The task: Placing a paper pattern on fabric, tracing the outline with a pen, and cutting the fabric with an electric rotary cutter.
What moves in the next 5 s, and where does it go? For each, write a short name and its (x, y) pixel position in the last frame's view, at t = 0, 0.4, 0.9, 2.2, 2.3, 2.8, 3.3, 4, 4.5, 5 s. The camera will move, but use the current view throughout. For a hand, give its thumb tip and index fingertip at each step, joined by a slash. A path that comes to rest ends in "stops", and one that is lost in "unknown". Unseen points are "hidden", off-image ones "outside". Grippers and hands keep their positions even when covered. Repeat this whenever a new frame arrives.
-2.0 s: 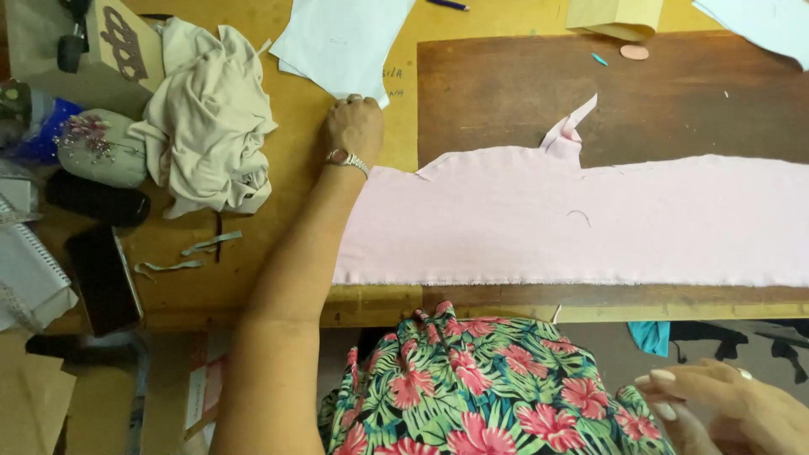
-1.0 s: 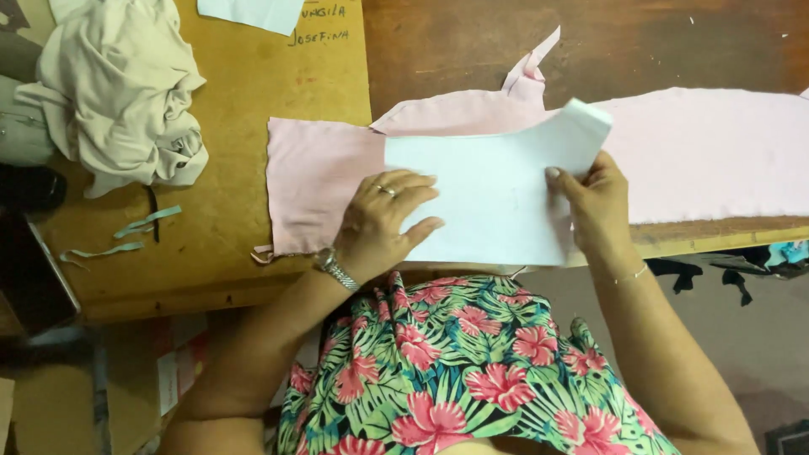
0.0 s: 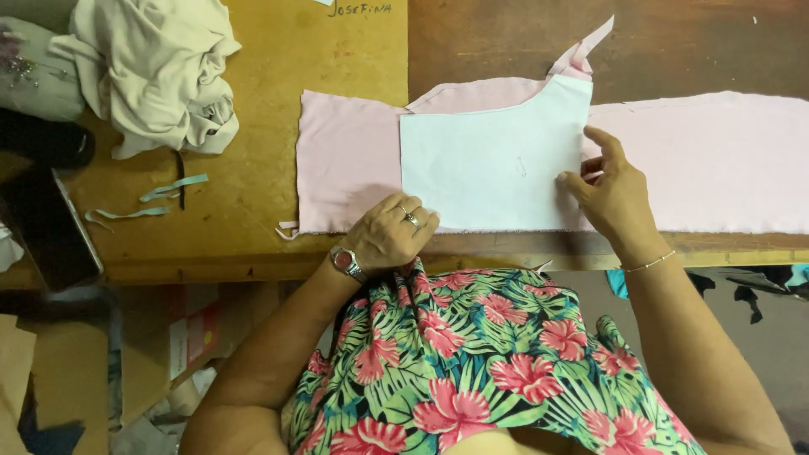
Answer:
white paper pattern piece: (496, 167) (490, 158) (489, 157) (497, 167) (497, 166) (497, 165) (512, 153) (483, 158) stops
left hand: (435, 218)/(430, 217) (425, 200)/(423, 197) (430, 208)/(425, 210) (410, 137)/(417, 161) (413, 136)/(417, 156) (398, 133)/(414, 108) (505, 193)/(509, 158) (559, 218)/(570, 150) stops
right hand: (567, 176)/(591, 133) (555, 174)/(558, 156) (547, 180)/(557, 153) (568, 187)/(570, 160) (569, 188)/(572, 160) (566, 187)/(569, 158) (560, 195)/(564, 166) (575, 77)/(596, 66) (578, 112)/(592, 101) (582, 102)/(603, 68)

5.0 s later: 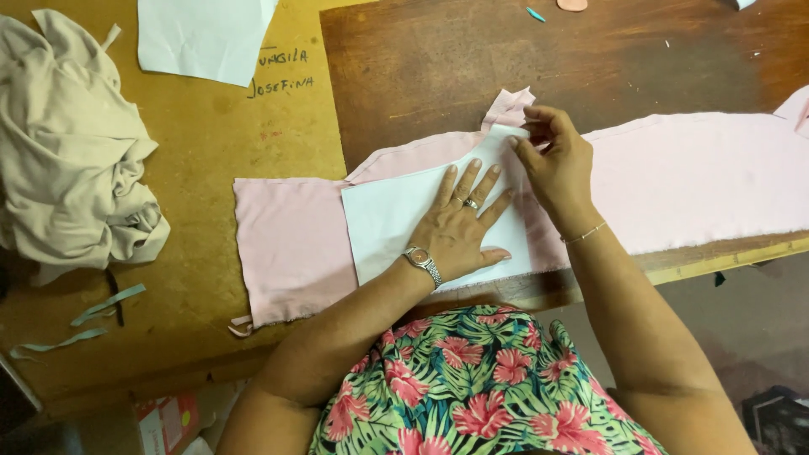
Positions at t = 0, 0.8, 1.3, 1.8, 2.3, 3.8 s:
left hand: (511, 255)/(511, 190) (512, 257)/(513, 192) (501, 251)/(507, 190) (499, 243)/(506, 188) (502, 246)/(508, 189) (500, 251)/(504, 194)
right hand: (514, 142)/(528, 111) (543, 141)/(545, 117) (541, 250)/(541, 234) (521, 253)/(517, 241) (520, 258)/(516, 243) (537, 158)/(537, 146)

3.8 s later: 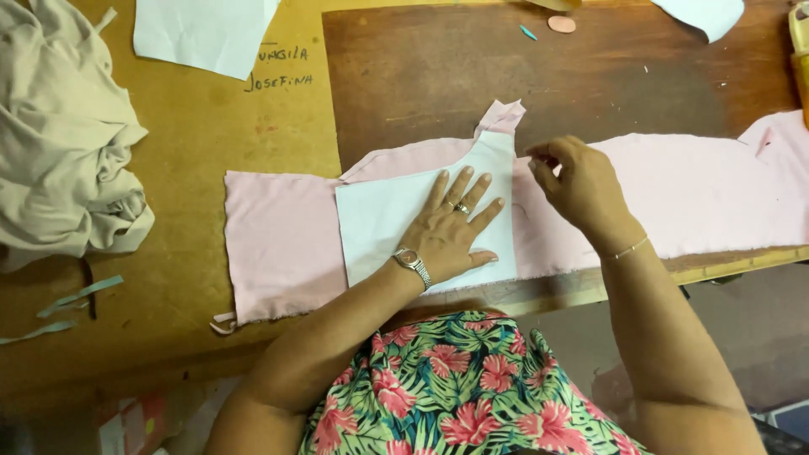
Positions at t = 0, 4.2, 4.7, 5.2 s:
left hand: (498, 257)/(502, 200) outside outside outside

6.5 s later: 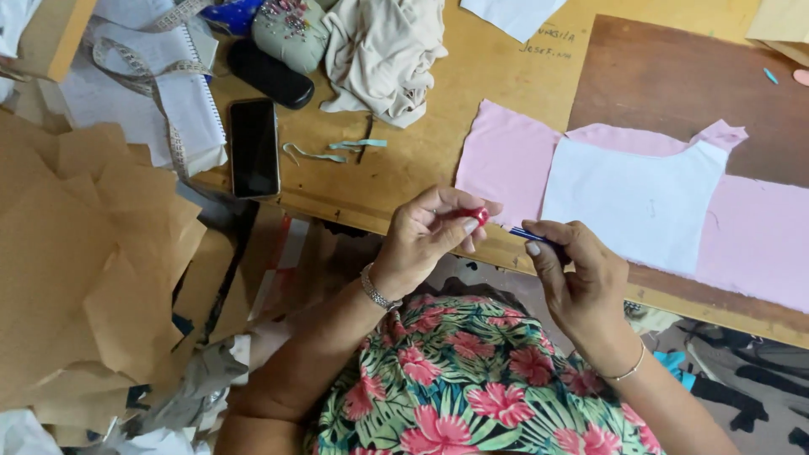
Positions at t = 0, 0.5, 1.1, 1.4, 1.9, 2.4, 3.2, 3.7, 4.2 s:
dark blue pencil: (533, 236) (509, 235) (489, 228) (474, 228) (464, 242) (457, 228) (467, 239) (469, 233) hidden
small red pencil sharpener: (474, 217) (490, 232) (468, 217) (454, 218) (442, 227) (430, 219) (440, 234) (444, 227) (440, 242)
left hand: (477, 222)/(481, 198) (493, 237)/(500, 215) (478, 231)/(480, 198) (460, 228)/(465, 202) (449, 239)/(455, 216) (439, 227)/(440, 202) (451, 238)/(454, 211) (453, 238)/(450, 213) (453, 252)/(458, 228)
right hand: (534, 239)/(534, 226) (531, 237)/(517, 227) (504, 234)/(498, 219) (483, 231)/(482, 217) (474, 243)/(468, 265) (455, 233)/(453, 227) (472, 232)/(466, 258) (475, 235)/(470, 224) (470, 243)/(470, 276)

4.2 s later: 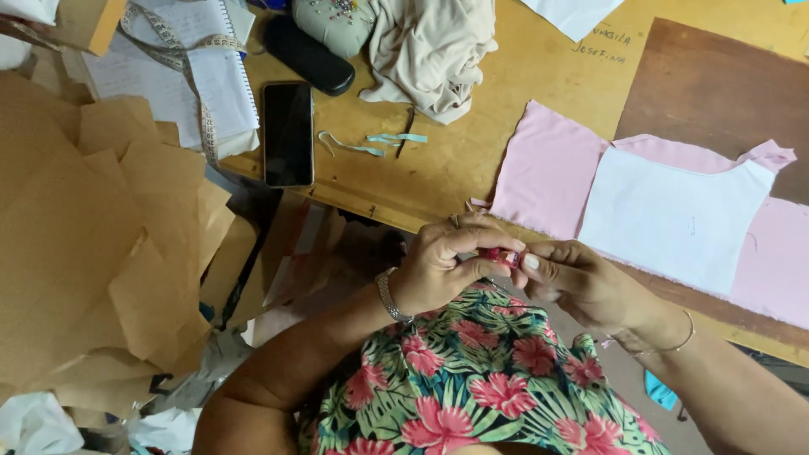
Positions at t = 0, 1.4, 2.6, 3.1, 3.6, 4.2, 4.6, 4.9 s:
dark blue pencil: hidden hidden (687, 330) (795, 448) outside outside outside outside
small red pencil sharpener: (501, 257) (489, 249) (611, 294) (696, 349) outside outside outside outside
left hand: (514, 268)/(522, 243) (504, 256)/(505, 230) (611, 297)/(626, 283) (702, 353)/(712, 349) outside outside outside outside
right hand: (525, 256)/(521, 290) (512, 262)/(520, 270) (677, 341)/(692, 296) outside outside outside outside outside

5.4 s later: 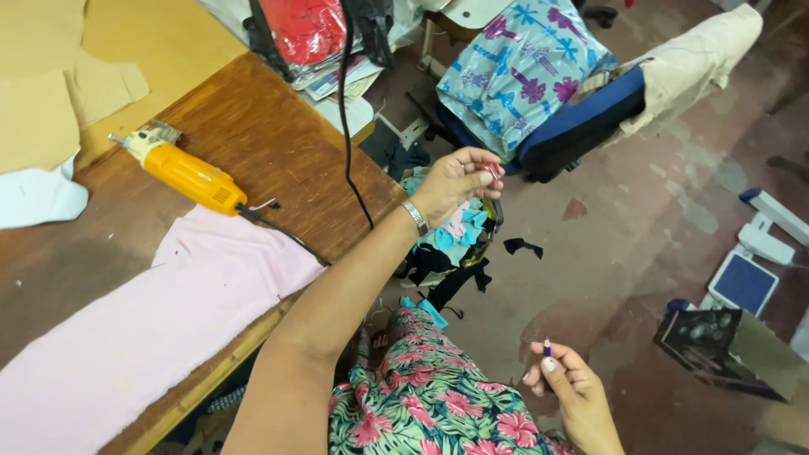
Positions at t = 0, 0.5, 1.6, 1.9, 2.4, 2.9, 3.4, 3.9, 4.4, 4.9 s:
dark blue pencil: (547, 353) (479, 323) outside outside outside outside outside outside outside outside
small red pencil sharpener: (490, 171) hidden outside outside outside hidden hidden hidden hidden hidden
left hand: (493, 183)/(498, 170) (338, 405)/(346, 392) outside outside outside outside outside outside outside outside
right hand: (546, 360)/(532, 347) (479, 329)/(470, 324) outside outside outside outside outside outside outside outside

